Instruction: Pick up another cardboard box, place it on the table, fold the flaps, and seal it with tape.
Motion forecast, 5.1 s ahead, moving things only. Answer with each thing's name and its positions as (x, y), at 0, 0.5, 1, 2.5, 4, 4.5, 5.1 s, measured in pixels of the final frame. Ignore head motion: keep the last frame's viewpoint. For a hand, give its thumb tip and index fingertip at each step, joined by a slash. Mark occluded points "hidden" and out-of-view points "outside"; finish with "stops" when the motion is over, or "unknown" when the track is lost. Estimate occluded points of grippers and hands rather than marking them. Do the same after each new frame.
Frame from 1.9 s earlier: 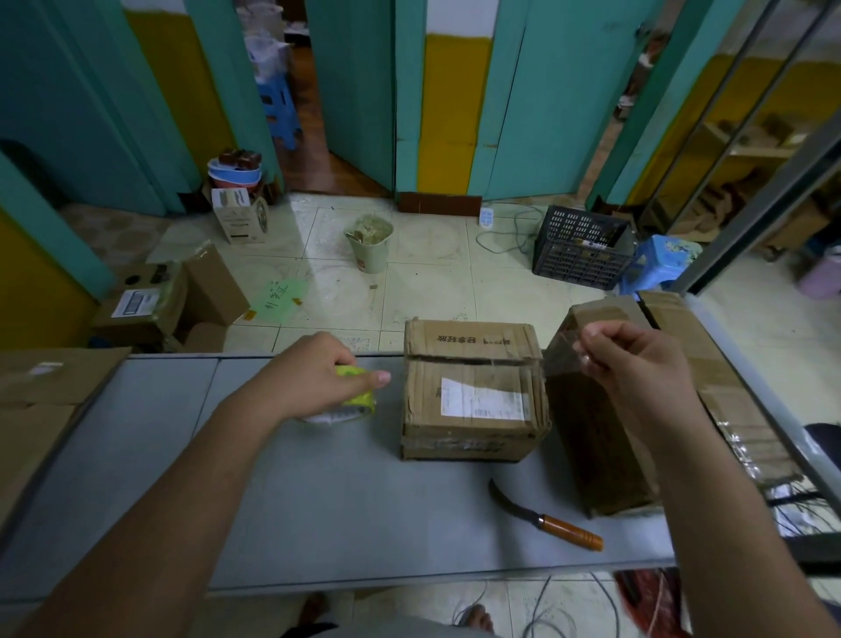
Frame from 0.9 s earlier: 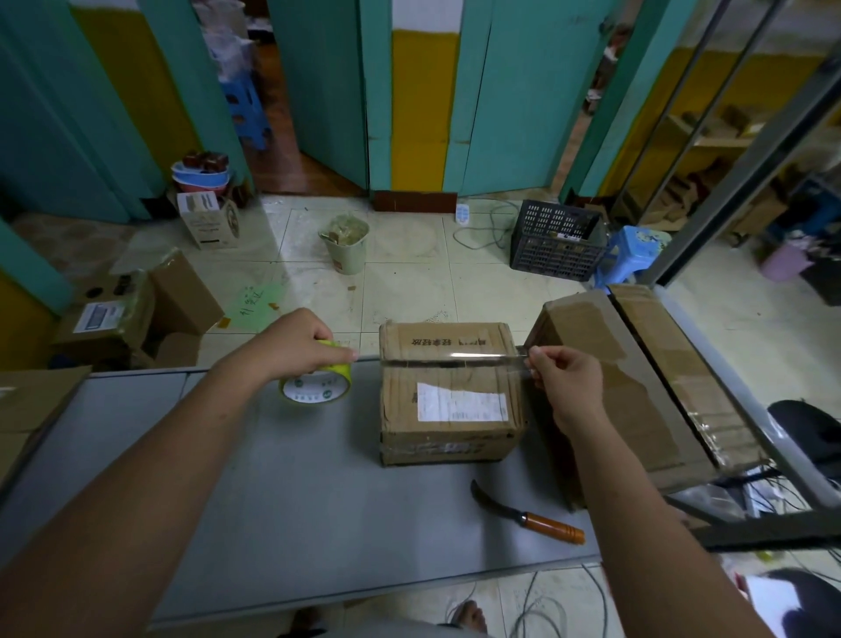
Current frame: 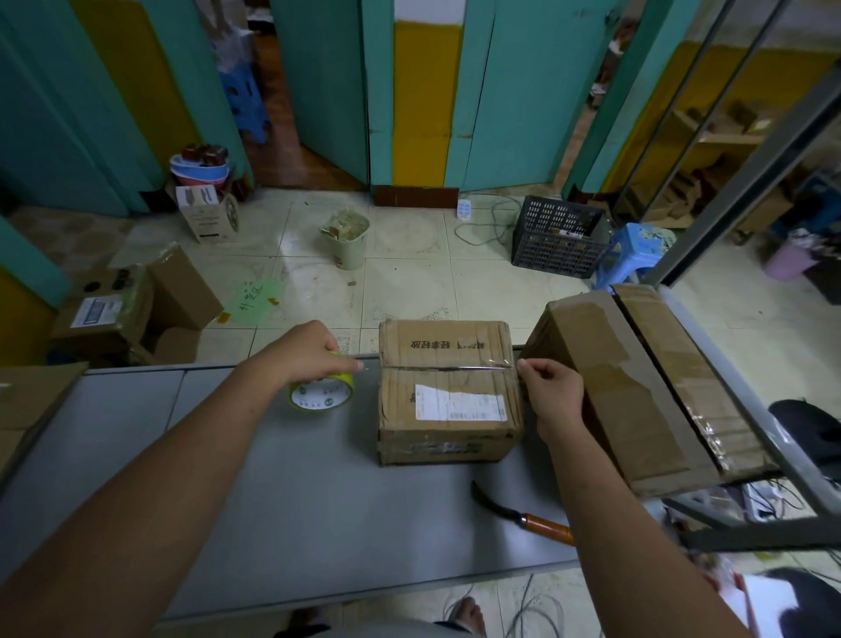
small cardboard box with white label: (447, 391) (447, 391) (448, 394) (420, 360) (406, 362) stops
yellow-green roll of clear tape: (322, 389) (338, 393) (342, 403) (365, 435) (355, 441) (351, 440) (353, 433)
curved knife with orange handle: (524, 520) (524, 520) (524, 520) (524, 520) (426, 428) (399, 405) (419, 418)
left hand: (360, 367)/(320, 367) (374, 376)/(335, 372) (375, 377)/(339, 377) (379, 403)/(361, 412) (384, 417)/(373, 351) (380, 415)/(367, 350) (377, 412)/(371, 352)
right hand: (521, 363)/(518, 365) (510, 369)/(508, 378) (509, 368)/(484, 387) (456, 412)/(418, 354) (428, 435)/(417, 416) (395, 406)/(401, 421) (419, 418)/(422, 427)

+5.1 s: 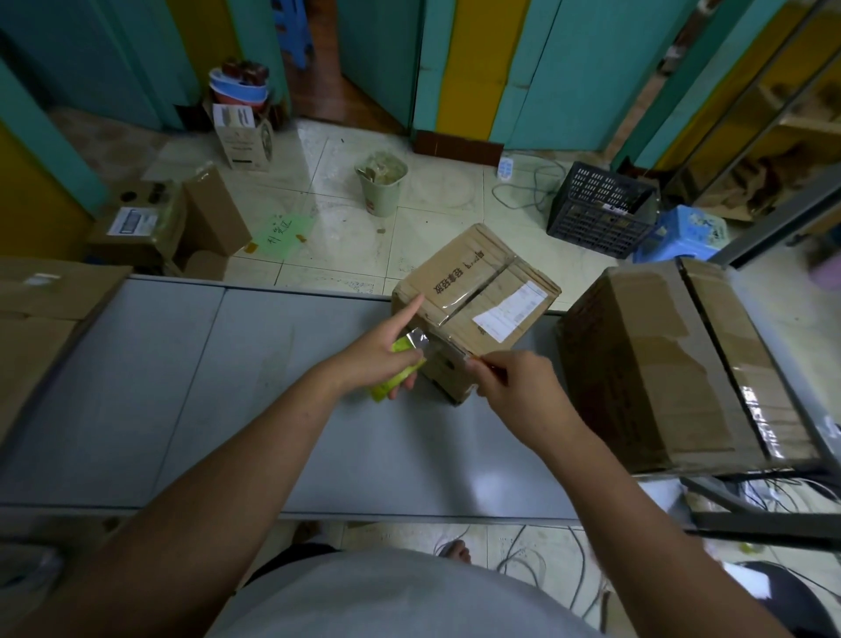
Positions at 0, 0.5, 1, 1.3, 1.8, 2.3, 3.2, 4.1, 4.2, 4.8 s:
yellow-green roll of clear tape: (396, 368) (390, 370) (391, 371) (387, 370) (387, 358) (407, 348) (423, 353) (406, 348) (401, 351) (375, 345)
curved knife with orange handle: (473, 360) (487, 398) (502, 455) stops
left hand: (422, 352)/(422, 292) (416, 354)/(424, 293) (419, 357)/(426, 290) (422, 360)/(423, 288) (412, 362)/(412, 289) (432, 364)/(427, 267) (429, 341)/(414, 361) (418, 326)/(401, 348) (416, 330)/(398, 354) (391, 317)/(362, 343)
right hand: (469, 362)/(468, 372) (492, 402)/(483, 399) (501, 461)/(501, 449) (447, 324)/(454, 307) (433, 335)/(439, 316) (426, 334)/(423, 319) (459, 335)/(458, 337) (498, 325)/(490, 328) (498, 326)/(489, 330) (521, 320)/(511, 324)

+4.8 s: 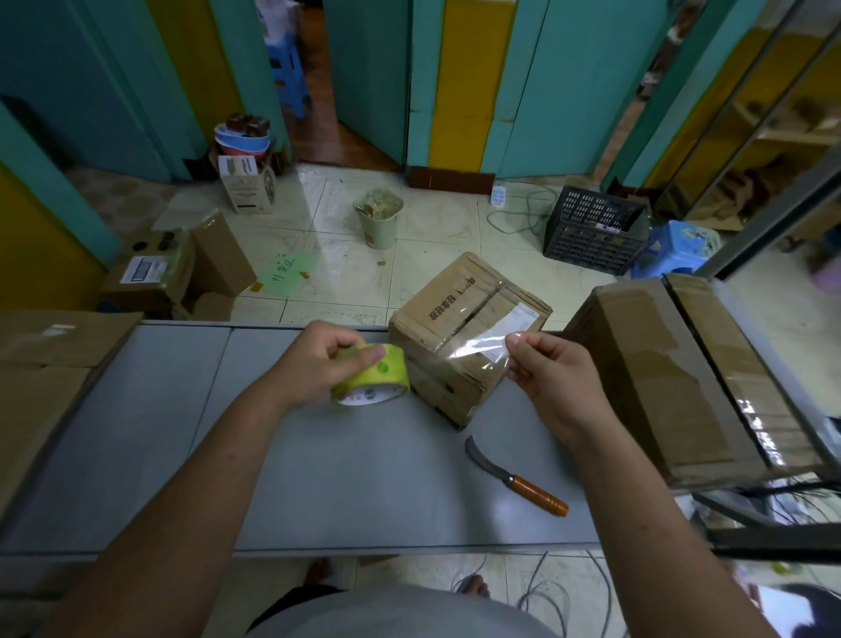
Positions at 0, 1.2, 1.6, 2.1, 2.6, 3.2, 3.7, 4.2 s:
small cardboard box with white label: (468, 334) (464, 331) (441, 337) stops
yellow-green roll of clear tape: (371, 375) (338, 363) (340, 400) (347, 395) (315, 373) (320, 379) (334, 381) (342, 389)
left hand: (384, 347)/(359, 374) (384, 352)/(393, 336) (387, 370)/(383, 376) (362, 364)/(326, 385) (363, 355)/(315, 355) (365, 361)/(318, 352) (375, 364)/(332, 362) (379, 369)/(348, 377)
right hand: (510, 343)/(501, 348) (515, 365)/(500, 368) (508, 345)/(499, 356) (522, 355)/(513, 364) (530, 364)/(524, 370) (526, 365)/(521, 372) (501, 382)/(495, 387) (499, 372)/(493, 385)

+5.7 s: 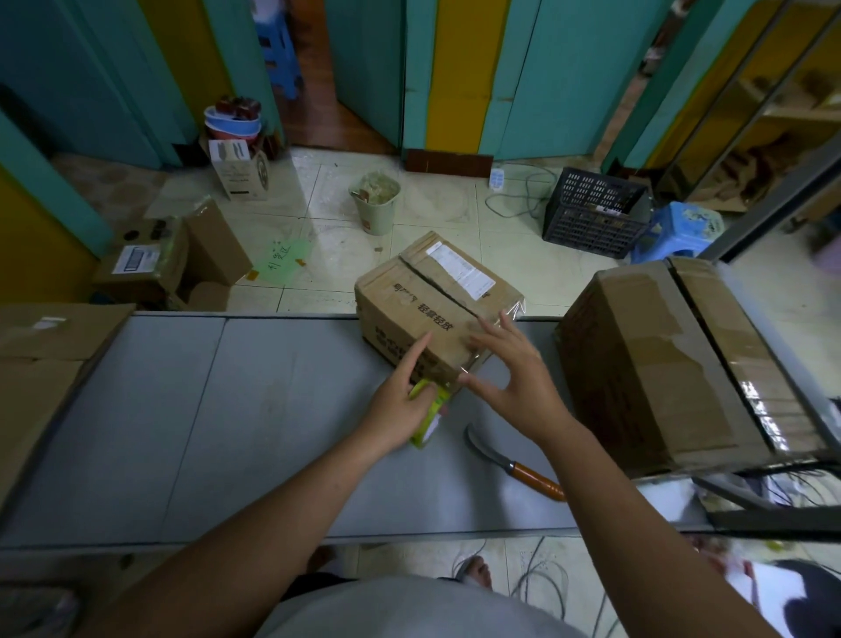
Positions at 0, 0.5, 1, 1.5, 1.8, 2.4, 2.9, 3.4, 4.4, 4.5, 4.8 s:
small cardboard box with white label: (438, 310) (437, 313) (437, 313) (437, 313) (437, 313) (437, 313) (437, 313) (438, 316) (437, 329) stops
yellow-green roll of clear tape: (426, 413) (422, 415) (414, 420) (414, 426) (408, 428) (406, 427) (327, 433) (326, 436) (324, 446) stops
curved knife with orange handle: (514, 468) (515, 466) (503, 419) (460, 387) (474, 402) (524, 467) (505, 469) (513, 475) stops
left hand: (435, 383)/(434, 329) (434, 388)/(437, 329) (432, 390)/(432, 330) (429, 390)/(432, 330) (427, 390)/(433, 331) (425, 389)/(429, 329) (345, 441)/(351, 370) (380, 391)/(373, 371) (352, 339)/(364, 318) (385, 342)/(394, 329) (419, 366)/(424, 354)
right hand: (463, 377)/(467, 337) (518, 484)/(520, 481) (511, 441)/(508, 425) (466, 395)/(481, 414) (484, 414)/(494, 427) (528, 486)/(529, 478) (517, 459)/(520, 438) (512, 298)/(525, 283) (484, 357)/(499, 340) (474, 361)/(479, 341) (455, 376)/(452, 359)

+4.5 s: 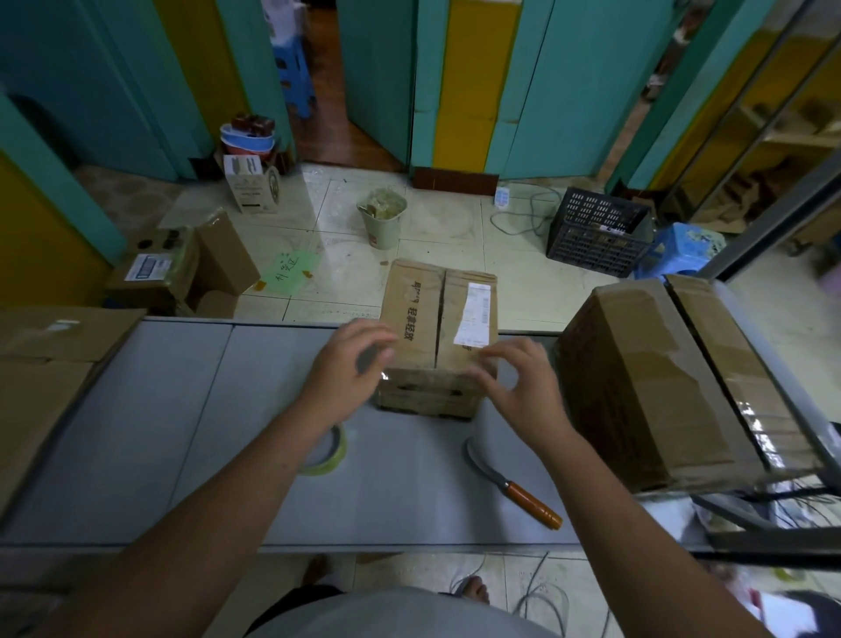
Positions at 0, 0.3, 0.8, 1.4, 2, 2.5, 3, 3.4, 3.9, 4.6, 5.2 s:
small cardboard box with white label: (438, 338) (438, 338) (438, 338) (438, 338) (438, 338) (438, 338) (438, 338) (431, 338) (430, 334) (423, 336) (429, 355)
left hand: (386, 351)/(396, 339) (419, 376)/(425, 364) (391, 378)/(414, 357) (375, 383)/(362, 355) (373, 370)/(370, 376) (365, 372)/(366, 367) (375, 386)/(386, 355) (380, 384)/(386, 358) (401, 364)/(369, 330) (375, 293)/(348, 269) (389, 342)/(368, 313)
right hand: (473, 372)/(478, 353) (454, 386)/(452, 369) (479, 392)/(463, 367) (482, 405)/(494, 386) (492, 387)/(493, 387) (516, 387)/(507, 370) (490, 388)/(482, 356) (486, 387)/(482, 356) (471, 358)/(477, 329) (471, 340)/(482, 327) (486, 383)/(517, 363)

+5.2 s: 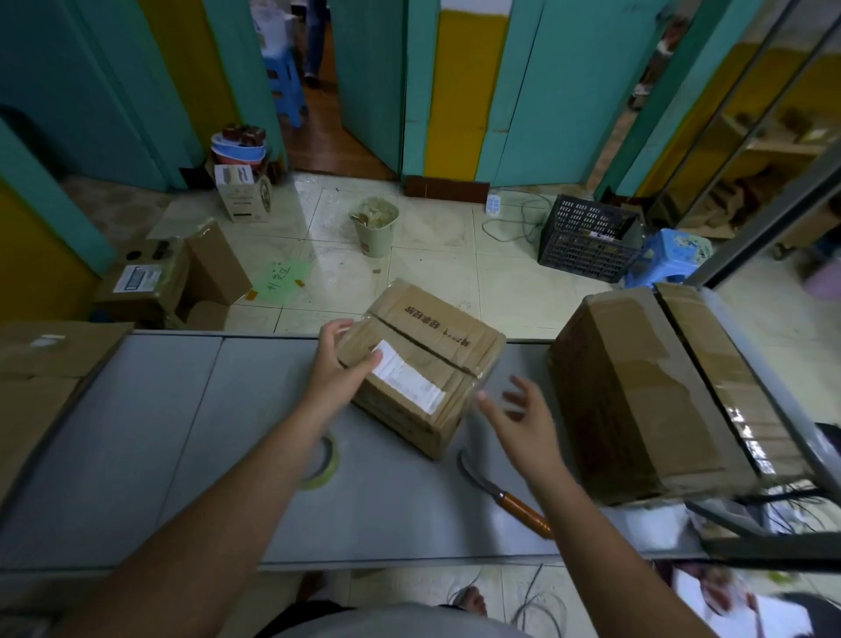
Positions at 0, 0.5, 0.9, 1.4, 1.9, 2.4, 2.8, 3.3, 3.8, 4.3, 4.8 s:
yellow-green roll of clear tape: (319, 463) (319, 463) (314, 479) (279, 432) (327, 411) (362, 415) (360, 413) (354, 428) (348, 423) (325, 436) (296, 425)
left hand: (380, 353)/(358, 324) (376, 343)/(349, 318) (335, 442)/(329, 442) (307, 452)/(297, 443) (380, 420)/(370, 414) (404, 427)/(394, 415) (407, 404)/(400, 386) (388, 398)/(382, 404) (397, 372)/(381, 396) (375, 385)/(341, 414) (358, 385)/(307, 405)
right hand: (478, 393)/(508, 372) (466, 384)/(488, 366) (470, 389)/(495, 367) (459, 386)/(462, 364) (383, 398)/(388, 357) (421, 369)/(413, 369) (439, 366)/(430, 372) (453, 357)/(453, 359) (467, 352)/(467, 350) (492, 350)/(487, 352) (515, 341)/(509, 343)

